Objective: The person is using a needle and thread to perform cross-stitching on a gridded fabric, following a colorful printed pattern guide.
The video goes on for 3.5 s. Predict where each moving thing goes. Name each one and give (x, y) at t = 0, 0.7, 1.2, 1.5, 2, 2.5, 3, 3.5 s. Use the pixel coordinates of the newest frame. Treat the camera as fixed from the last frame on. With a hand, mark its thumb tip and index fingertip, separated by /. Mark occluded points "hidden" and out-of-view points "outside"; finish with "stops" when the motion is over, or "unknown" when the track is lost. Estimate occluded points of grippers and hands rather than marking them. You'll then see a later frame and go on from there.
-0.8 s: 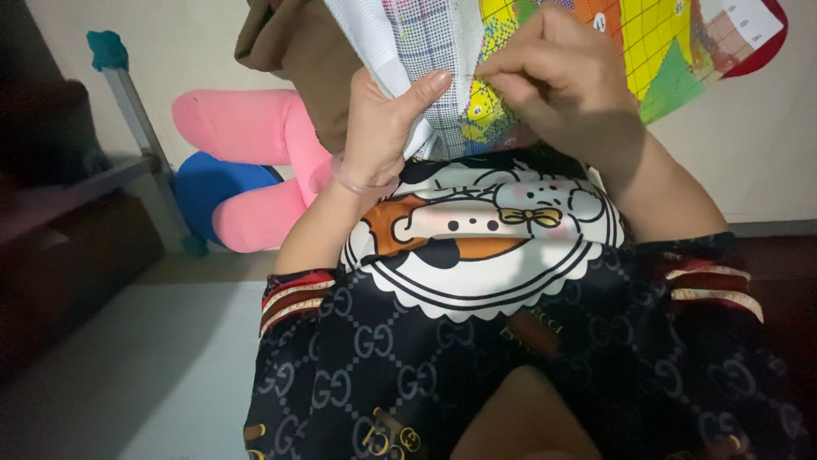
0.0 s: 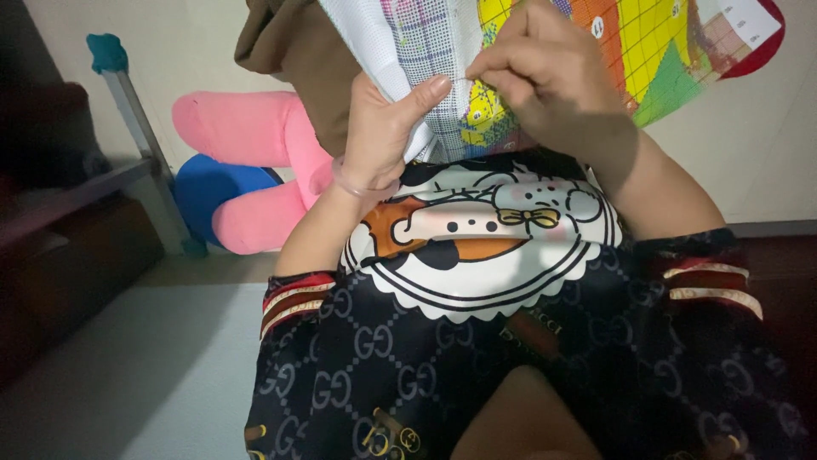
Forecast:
needle with white thread: (462, 79) (462, 79) (460, 86) (459, 86) (459, 83) (459, 79) (509, 153) (464, 85)
left hand: (447, 82)/(442, 58) (446, 82)/(442, 55) (448, 84)/(443, 59) (450, 85)/(445, 58) (451, 92)/(445, 74) (449, 87)/(442, 56) (451, 83)/(446, 61) (449, 82)/(445, 63)
right hand: (481, 67)/(473, 66) (489, 65)/(472, 66) (481, 65)/(469, 71) (483, 69)/(469, 72) (456, 81)/(451, 81) (478, 49)/(465, 58) (557, 142)/(543, 160) (491, 80)/(474, 76)

